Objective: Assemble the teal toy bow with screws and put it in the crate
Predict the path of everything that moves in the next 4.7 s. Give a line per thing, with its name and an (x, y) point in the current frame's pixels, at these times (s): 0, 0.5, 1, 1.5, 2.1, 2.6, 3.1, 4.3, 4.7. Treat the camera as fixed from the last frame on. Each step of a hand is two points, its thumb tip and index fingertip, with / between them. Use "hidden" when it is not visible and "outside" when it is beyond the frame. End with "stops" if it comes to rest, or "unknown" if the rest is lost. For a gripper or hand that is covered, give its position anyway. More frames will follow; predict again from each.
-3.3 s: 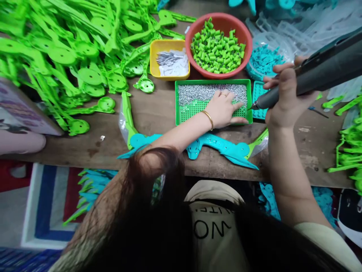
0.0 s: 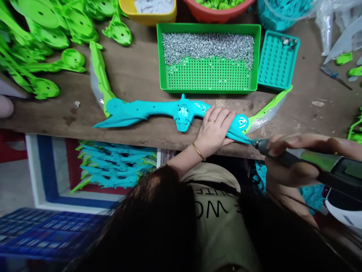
teal toy bow with green limbs: (183, 112) (183, 112) (171, 113) (171, 113) (171, 113) (171, 113) (171, 113) (174, 114) (174, 115)
dark grey electric screwdriver: hidden (309, 153) (319, 86) outside outside outside outside outside outside
left hand: (240, 140)/(234, 113) (242, 139)/(235, 114) (234, 144)/(233, 150) (228, 138)/(225, 148) (252, 148)/(252, 159) (258, 154)/(253, 169) (253, 148)/(242, 120) (247, 135)/(239, 122) (247, 134)/(240, 121)

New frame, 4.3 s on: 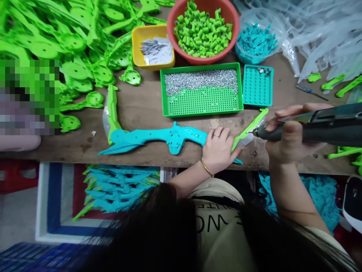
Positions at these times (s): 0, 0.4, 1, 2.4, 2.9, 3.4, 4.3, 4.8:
teal toy bow with green limbs: (175, 137) (175, 137) (164, 141) (171, 142) (172, 140) (169, 144) (122, 150) (197, 133)
dark grey electric screwdriver: (314, 126) (298, 100) (279, 68) (327, 82) (318, 86) (320, 83) outside outside
left hand: (243, 147)/(234, 137) (242, 147)/(234, 136) (243, 149)/(244, 136) (234, 155)/(235, 144) (233, 154)/(235, 144) (236, 165)/(234, 147) (244, 180)/(258, 150) unknown

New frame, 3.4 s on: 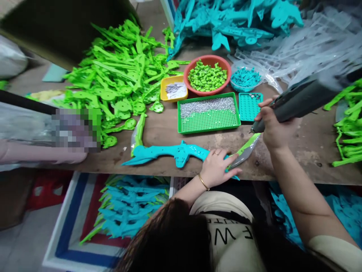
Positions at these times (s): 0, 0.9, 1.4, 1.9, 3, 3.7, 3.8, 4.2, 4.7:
teal toy bow with green limbs: (182, 152) (164, 140) (204, 139) (245, 138) (264, 158) (209, 147) (209, 152) (218, 162) (217, 157)
dark grey electric screwdriver: (297, 100) (319, 77) stops
left hand: (239, 173)/(237, 157) (235, 170)/(243, 147) (150, 136)/(125, 117) (168, 138)/(167, 130) (182, 167)/(177, 162) (150, 159)/(141, 161) (151, 162)/(148, 152) (149, 165)/(152, 157) (153, 160)/(157, 155)
right hand: (263, 106)/(267, 103) (265, 161)/(261, 151) (287, 149)/(284, 147) unknown

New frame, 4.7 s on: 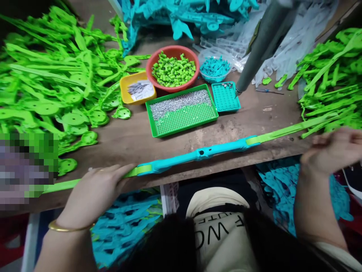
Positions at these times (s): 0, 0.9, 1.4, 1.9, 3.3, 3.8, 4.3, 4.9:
teal toy bow with green limbs: (203, 153) (204, 151) (215, 150) (235, 140) hidden (88, 239) (72, 230) (81, 222)
left hand: (129, 174)/(134, 167) (128, 173)/(132, 164) (139, 170)/(144, 162) (166, 162)/(172, 153) (92, 195)/(24, 193) (112, 231)/(75, 242) (87, 223)/(56, 231) (91, 217)/(67, 218)
right hand: (283, 133)/(284, 122) (296, 126)/(302, 116) (346, 107)/(321, 117) (199, 165)/(197, 145) unknown

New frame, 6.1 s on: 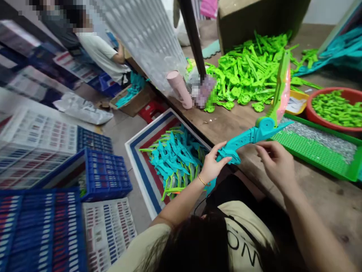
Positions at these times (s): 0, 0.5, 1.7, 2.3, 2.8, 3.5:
teal toy bow with green limbs: (225, 153) (231, 158) (229, 158) (226, 145) (246, 144) (277, 152)
left hand: (232, 158)/(226, 143) (237, 162)/(232, 147) (232, 161)/(231, 150) (213, 151)/(224, 140) (231, 147)/(246, 138) (274, 157)/(286, 148)
right hand: (257, 146)/(256, 146) (255, 148)/(255, 150) (257, 151)/(257, 152) (318, 184)/(324, 178) (330, 197)/(339, 191) outside

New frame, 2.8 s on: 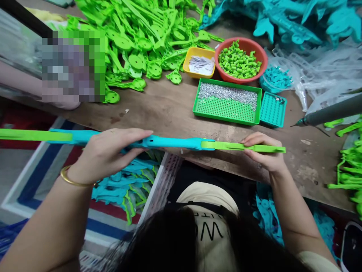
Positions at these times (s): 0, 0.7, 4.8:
teal toy bow with green limbs: (150, 141) (196, 132) (237, 168)
left hand: (144, 149)/(151, 133) (197, 137)/(205, 123) (93, 129)/(127, 135)
right hand: (244, 153)/(246, 146) (280, 158)/(285, 152) unknown

